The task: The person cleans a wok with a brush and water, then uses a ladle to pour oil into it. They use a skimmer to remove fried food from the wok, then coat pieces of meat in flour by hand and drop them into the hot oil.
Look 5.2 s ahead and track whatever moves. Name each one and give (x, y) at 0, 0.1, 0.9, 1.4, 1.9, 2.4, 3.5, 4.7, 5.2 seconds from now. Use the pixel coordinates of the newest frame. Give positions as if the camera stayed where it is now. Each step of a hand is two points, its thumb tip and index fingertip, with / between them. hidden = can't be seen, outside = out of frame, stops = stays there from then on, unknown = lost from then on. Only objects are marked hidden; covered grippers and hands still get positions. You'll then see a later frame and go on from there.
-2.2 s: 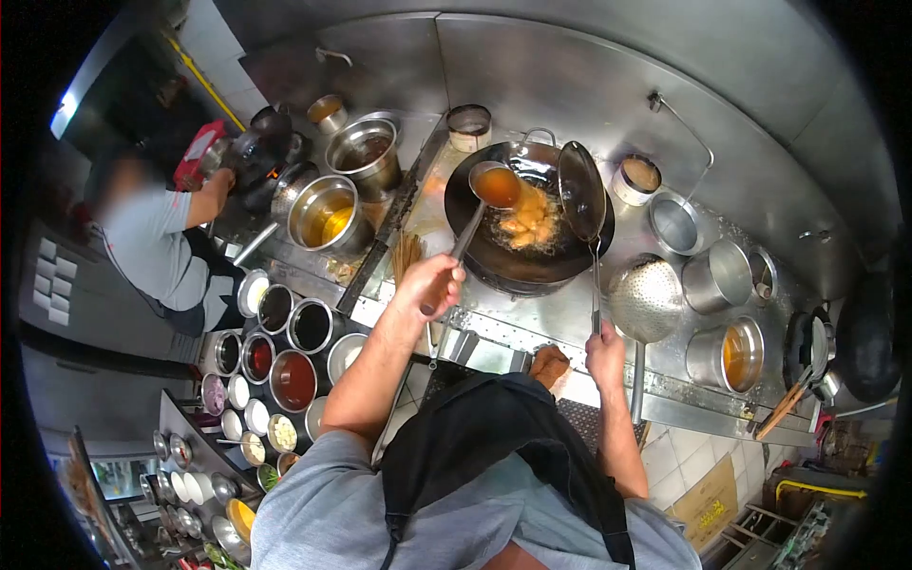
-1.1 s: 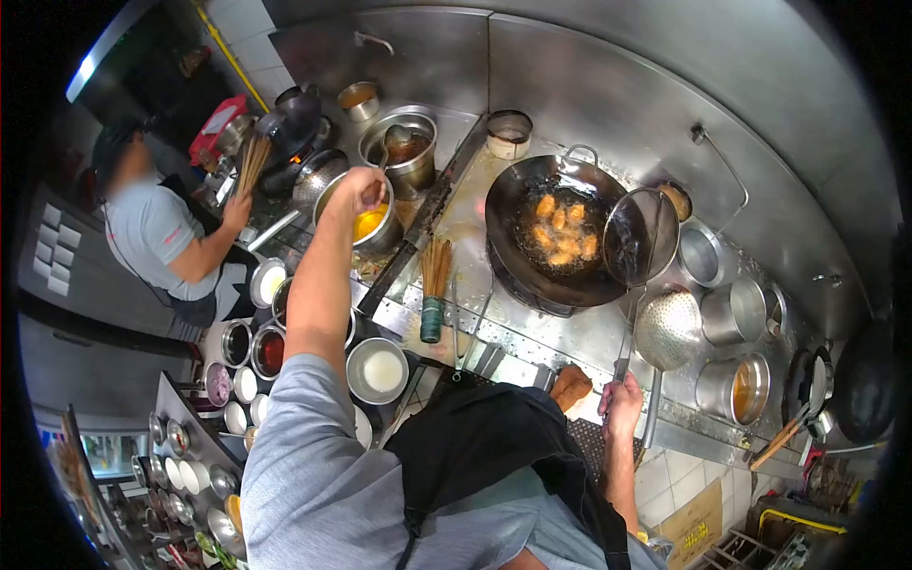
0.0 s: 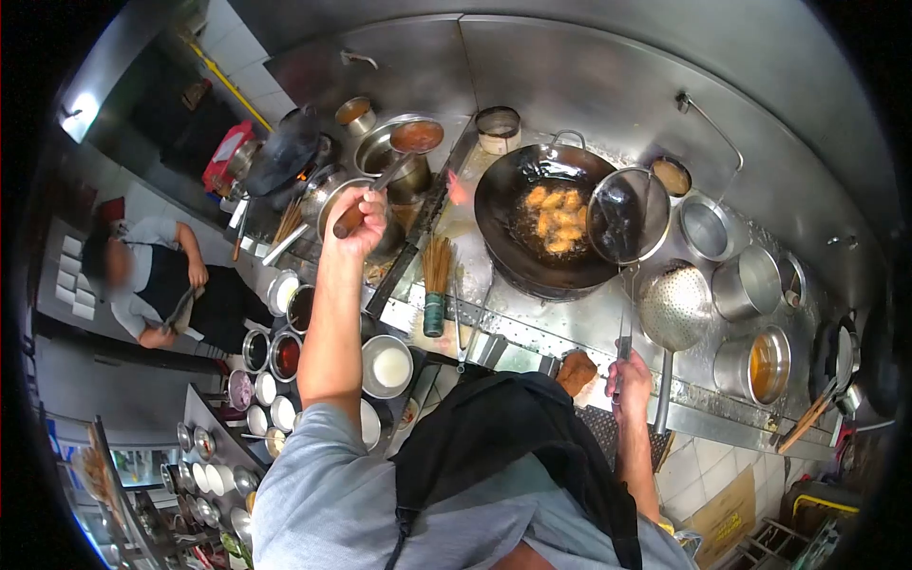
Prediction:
steel ladle with wooden handle: (412, 141) (432, 144) (511, 184) (367, 145) (389, 153) (381, 151) (517, 198) (387, 155) (382, 151)
wire mesh skimmer: (628, 219) (626, 219) (607, 223) (607, 214) (623, 223) (622, 224) (623, 224) stops
left hand: (363, 188)/(373, 187) (376, 199)/(393, 197) (455, 301)/(458, 267) (362, 198)/(363, 196) (363, 168)/(362, 172) (345, 182)/(348, 183) (480, 285)/(486, 266) (356, 168)/(358, 171) (342, 178)/(345, 179)

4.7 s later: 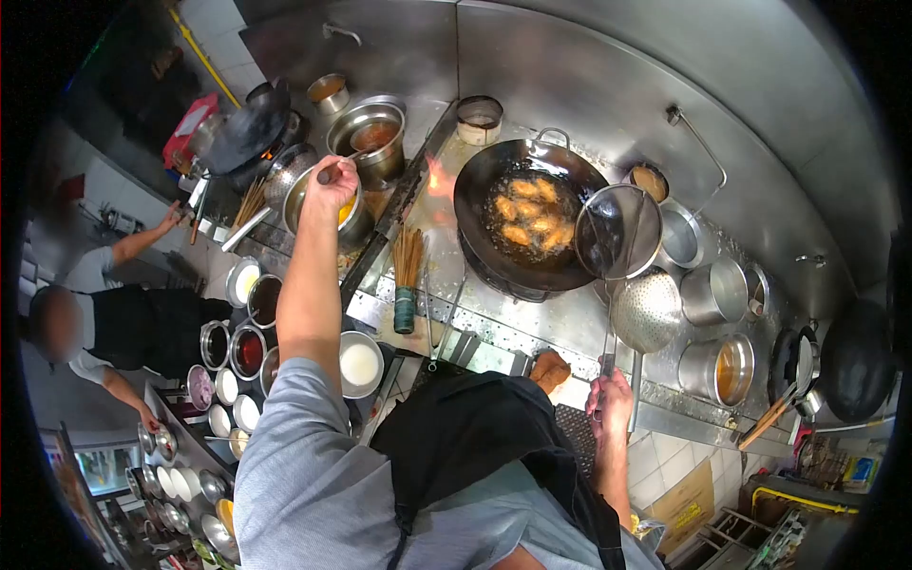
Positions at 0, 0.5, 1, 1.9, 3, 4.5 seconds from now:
steel ladle with wooden handle: (370, 140) (370, 137) (459, 163) (423, 128) (380, 136) (504, 199)
wire mesh skimmer: (618, 234) (619, 238) (620, 235) (618, 216) (629, 216) (594, 154)
left hand: (335, 152)/(337, 156) (323, 163)/(326, 165) (386, 224)/(411, 224) (389, 263)/(379, 229) (322, 167)/(327, 171) (431, 339)/(430, 305)
right hand: (605, 378)/(601, 366) (607, 378)/(603, 360) (610, 377)/(605, 362) (611, 364)/(606, 352) (625, 365)/(617, 359) (619, 322)/(622, 296)

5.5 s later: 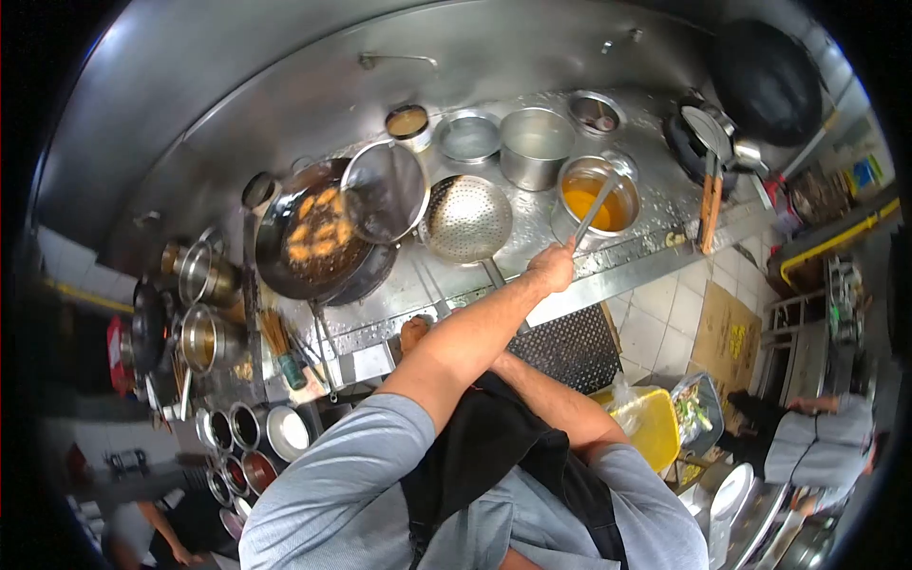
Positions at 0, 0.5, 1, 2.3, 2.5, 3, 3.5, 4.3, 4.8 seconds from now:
wire mesh skimmer: (385, 194) (317, 175) (266, 217) (319, 256) (313, 260) stops
small steel bowl of flour: hidden hidden hidden hidden hidden hidden hidden outside (640, 536)
handful of flour-coated meat: hidden hidden hidden hidden hidden hidden hidden outside (638, 533)
left hand: (562, 262)/(569, 240) (371, 304)/(378, 293) (247, 313)/(242, 297) (277, 359)/(279, 337) (287, 365)/(288, 344) (295, 362)/(290, 335) (269, 388)/(269, 381) outside (646, 542)/(648, 544)
right hand: (458, 325)/(448, 319) (379, 330)/(371, 329) (522, 327)/(519, 317) (527, 402)/(527, 398) (527, 396)/(527, 391) (520, 389)/(521, 386) (496, 383)/(495, 378) (389, 458)/(384, 460) (409, 482)/(402, 489)

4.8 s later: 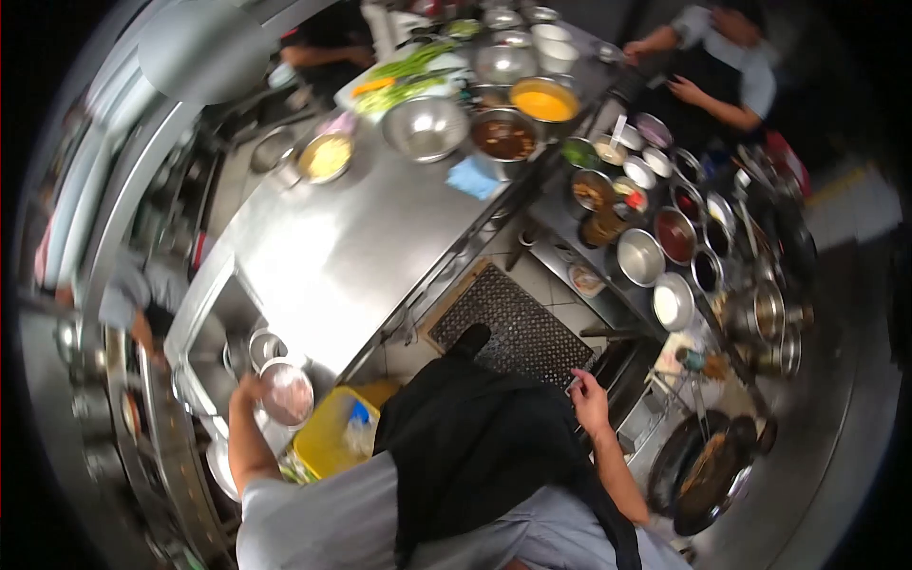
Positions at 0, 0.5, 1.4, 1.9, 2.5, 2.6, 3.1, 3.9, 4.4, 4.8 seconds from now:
small steel bowl of flour: (284, 392) (456, 293) (654, 423) (651, 422) stops
handful of flour-coated meat: (288, 395) (463, 299) (657, 422) (651, 420) (655, 421) (654, 420) (658, 420) (658, 421) (652, 418) (677, 439)
left hand: (272, 386)/(265, 379) (415, 271)/(413, 267) (652, 403)/(646, 398) (647, 403)/(643, 402) (645, 405)/(641, 405) (646, 406)/(641, 406) (644, 406)/(642, 406) (644, 411)/(638, 408) (647, 408)/(640, 403) (688, 429)/(694, 436)
right hand: (574, 385)/(575, 370) (591, 437)/(599, 426) (623, 468)/(628, 483) (647, 414)/(654, 414) (647, 412)/(657, 416) (651, 417)/(659, 421) (648, 417)/(663, 421) (652, 425)/(662, 424) (645, 422)/(657, 424) (666, 436)/(669, 438)

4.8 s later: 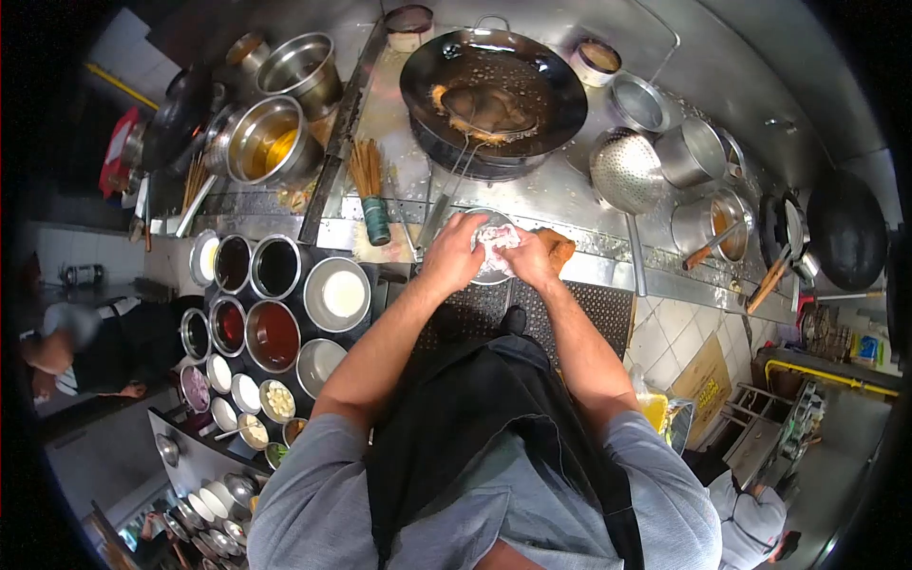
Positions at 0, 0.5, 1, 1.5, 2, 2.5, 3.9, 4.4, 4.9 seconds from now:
handful of flour-coated meat: (497, 244) (518, 244) (520, 236) (521, 236) (537, 246) (563, 243) (571, 224) (543, 228) (548, 227)
flour-coated meat piece: hidden hidden hidden hidden (467, 212) (449, 203) (519, 81) stops
left hand: (480, 242)/(483, 224) (490, 217)/(496, 210) (516, 227)/(522, 209) (511, 222)/(509, 208) (485, 210)/(497, 199) (464, 181)/(472, 176) (582, 130)/(587, 122) (534, 202)/(525, 197) (521, 184)/(528, 181)
right hand: (494, 244)/(492, 233) (519, 234)/(514, 226) (513, 237)/(511, 223) (522, 232)/(511, 215) (533, 227)/(526, 221) (565, 221)/(555, 215) (583, 213)/(571, 198) (537, 205)/(530, 196) (547, 214)/(538, 199)

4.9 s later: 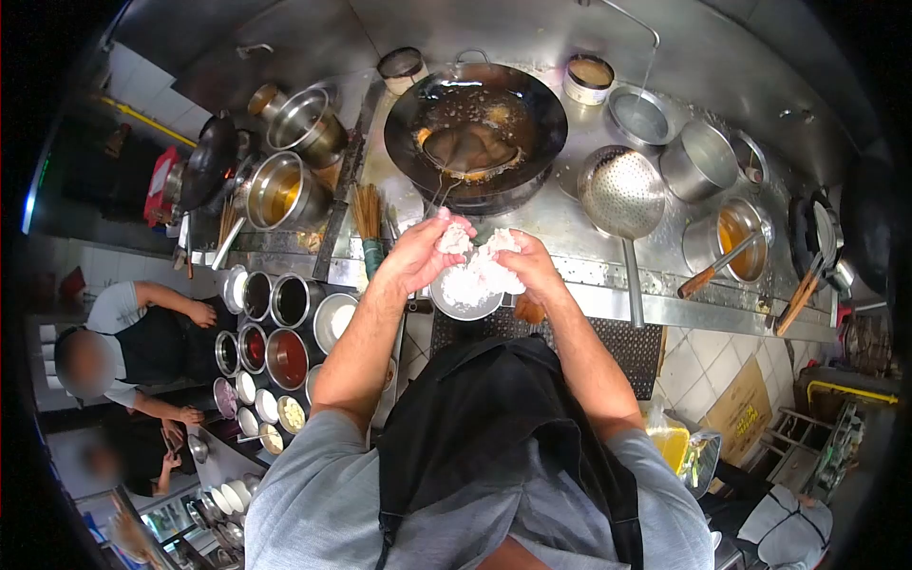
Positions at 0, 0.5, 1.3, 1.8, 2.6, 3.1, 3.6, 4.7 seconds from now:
handful of flour-coated meat: (497, 265) (527, 259) (543, 253) (504, 253) (511, 248) (534, 252) (597, 275) (522, 242)
flour-coated meat piece: (453, 239) (461, 251) (433, 95) (457, 107) stops
flour-coated meat piece: hidden hidden hidden hidden (474, 248) (437, 225) (461, 169) hidden
left hand: (457, 228)/(468, 224) (454, 224)/(460, 234) (415, 82)/(417, 75) (496, 235)/(508, 216) (488, 257)/(491, 237) (442, 212)/(451, 214) (463, 178)/(467, 158) (507, 240)/(506, 216)
right hand: (494, 252)/(488, 239) (528, 244)/(524, 234) (563, 248)/(550, 229) (508, 230)/(501, 224) (526, 229)/(514, 215) (546, 237)/(536, 221) (606, 261)/(601, 247) (533, 230)/(530, 216)

